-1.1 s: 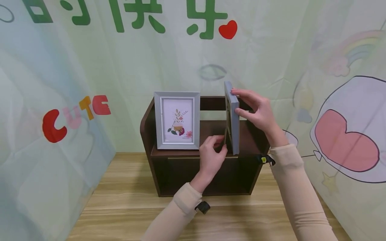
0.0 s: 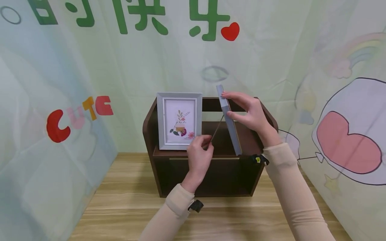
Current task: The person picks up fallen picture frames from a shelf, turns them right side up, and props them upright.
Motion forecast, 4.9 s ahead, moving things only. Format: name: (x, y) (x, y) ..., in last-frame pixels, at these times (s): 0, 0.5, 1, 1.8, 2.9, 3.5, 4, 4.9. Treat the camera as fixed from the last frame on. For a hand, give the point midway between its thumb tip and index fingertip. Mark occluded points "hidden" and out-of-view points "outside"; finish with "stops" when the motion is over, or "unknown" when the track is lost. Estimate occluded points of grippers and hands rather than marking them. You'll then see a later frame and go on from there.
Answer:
left hand: (205, 140) (204, 140) (214, 136) (228, 138) (212, 132) (205, 130) (206, 128) (206, 126)
right hand: (218, 105) (218, 106) (222, 100) (220, 111) (227, 113) (235, 117) (241, 121) (244, 123)

